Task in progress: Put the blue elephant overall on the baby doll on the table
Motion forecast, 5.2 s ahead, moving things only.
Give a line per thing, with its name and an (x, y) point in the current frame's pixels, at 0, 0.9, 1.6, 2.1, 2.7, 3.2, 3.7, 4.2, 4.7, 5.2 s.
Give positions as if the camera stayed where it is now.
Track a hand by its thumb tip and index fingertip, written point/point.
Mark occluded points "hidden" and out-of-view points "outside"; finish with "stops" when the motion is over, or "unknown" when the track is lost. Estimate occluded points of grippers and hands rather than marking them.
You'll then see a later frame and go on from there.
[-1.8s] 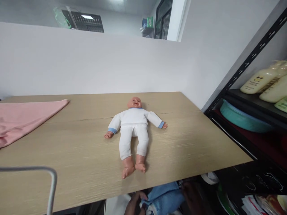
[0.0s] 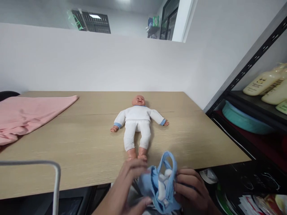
blue elephant overall: (161, 186) (149, 138) (139, 121) (143, 114) (146, 118) (144, 114) (141, 118) (138, 123) (141, 120) (139, 121)
left hand: (148, 197)/(151, 172) (147, 106)/(145, 109) (142, 99)/(140, 102) (138, 102)/(135, 91) (146, 124)/(150, 102) (143, 112)/(142, 98) (140, 114)/(141, 115) (137, 113)/(134, 114) (135, 114)/(136, 111) (135, 120)/(133, 117)
right hand: (176, 186)/(172, 187) (156, 126)/(159, 109) (144, 102)/(147, 100) (149, 95)/(155, 94) (151, 102)/(156, 98) (152, 93)/(158, 93) (156, 91)/(161, 87) (146, 124)/(145, 120) (143, 124)/(137, 120) (139, 124)/(132, 118)

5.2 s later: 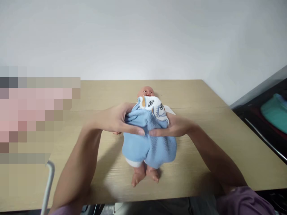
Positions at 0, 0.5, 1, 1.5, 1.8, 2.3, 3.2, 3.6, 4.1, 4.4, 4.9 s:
blue elephant overall: (149, 133) (149, 135) (150, 135) (149, 136) (151, 138) (151, 137) (152, 144) (145, 166) (144, 168) (143, 170) (145, 180)
left hand: (145, 133)/(141, 123) (135, 138)/(132, 131) (140, 123)/(138, 122) (115, 156)/(128, 143) (125, 144)/(126, 139) (129, 148)/(129, 141) (150, 148)/(144, 133) (132, 170)/(130, 162) (133, 168)/(131, 162) (134, 169)/(132, 163) (135, 175)/(134, 170)
right hand: (150, 138)/(140, 125) (151, 146)/(137, 128) (153, 156)/(137, 137) (151, 135)/(137, 125) (158, 154)/(137, 131) (167, 149)/(145, 139) (149, 162)/(143, 143) (151, 172)/(142, 159) (146, 168)/(136, 162) (147, 168)/(140, 161) (143, 178)/(148, 175)

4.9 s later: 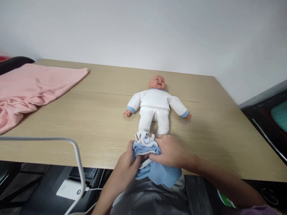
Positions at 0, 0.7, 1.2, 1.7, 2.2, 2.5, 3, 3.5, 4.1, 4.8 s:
blue elephant overall: (150, 156) (150, 156) (149, 154) (151, 151) (153, 143) (152, 140) (157, 144) (161, 144) (162, 142) (164, 140)
left hand: (142, 151)/(141, 148) (140, 153)/(139, 141) (138, 152)/(137, 139) (139, 149)/(138, 137) (138, 140)/(141, 136) (141, 138)/(141, 136) (152, 131)/(153, 113) (157, 140)/(155, 130) (156, 144)/(160, 137) (156, 142)/(157, 139)
right hand: (149, 154)/(153, 153) (151, 151)/(151, 143) (153, 154)/(151, 137) (156, 156)/(152, 137) (154, 146)/(152, 136) (154, 150)/(149, 128) (160, 151)/(161, 137) (168, 138)/(164, 130) (168, 133)/(166, 135) (173, 129)/(171, 136)

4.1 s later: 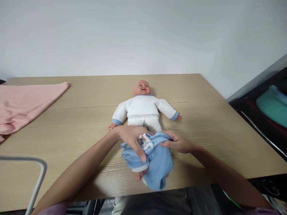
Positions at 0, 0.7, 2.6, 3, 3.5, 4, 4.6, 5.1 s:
blue elephant overall: (152, 157) (153, 155) (148, 150) (150, 147) (150, 148) (149, 148) (151, 144) (153, 144)
left hand: (144, 163)/(150, 151) (144, 161)/(146, 154) (137, 157)/(144, 153) (144, 150)/(148, 150) (142, 152)/(150, 151) (139, 156)/(145, 153) unknown
right hand: (157, 146)/(157, 146) (161, 142)/(162, 147) unknown

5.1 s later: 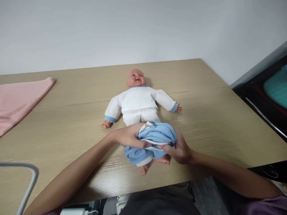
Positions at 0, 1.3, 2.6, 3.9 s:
blue elephant overall: (152, 141) (162, 156) (159, 150) (146, 140)
left hand: (150, 149)/(153, 141) (156, 155)/(155, 145) (158, 156)/(161, 139) (131, 135)/(133, 130)
right hand: (157, 146)/(156, 139) (174, 160)/(171, 153) (169, 153)/(175, 141) (157, 118)/(158, 118)

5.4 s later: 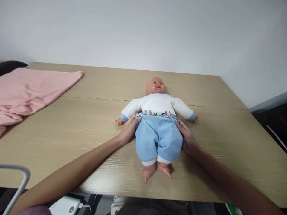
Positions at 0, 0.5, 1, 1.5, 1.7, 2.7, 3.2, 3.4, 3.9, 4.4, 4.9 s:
left hand: (143, 117)/(142, 119) (146, 117)/(144, 116) (146, 113)/(143, 113) (140, 113)/(135, 118) (141, 111)/(138, 114) (140, 115)/(139, 118) (140, 113)/(139, 113) (141, 113)/(139, 111) (138, 110)/(137, 112) (139, 113)/(138, 114) (142, 114)/(140, 115)
right hand: (175, 121)/(171, 121) (175, 124)/(176, 126) (172, 112)/(172, 115) (174, 114)/(173, 116) (174, 113)/(172, 114) (172, 122)/(173, 123) (174, 117)/(168, 115) (174, 116)/(169, 113) (178, 110)/(170, 111) (178, 109)/(173, 111) (175, 116)/(178, 117)

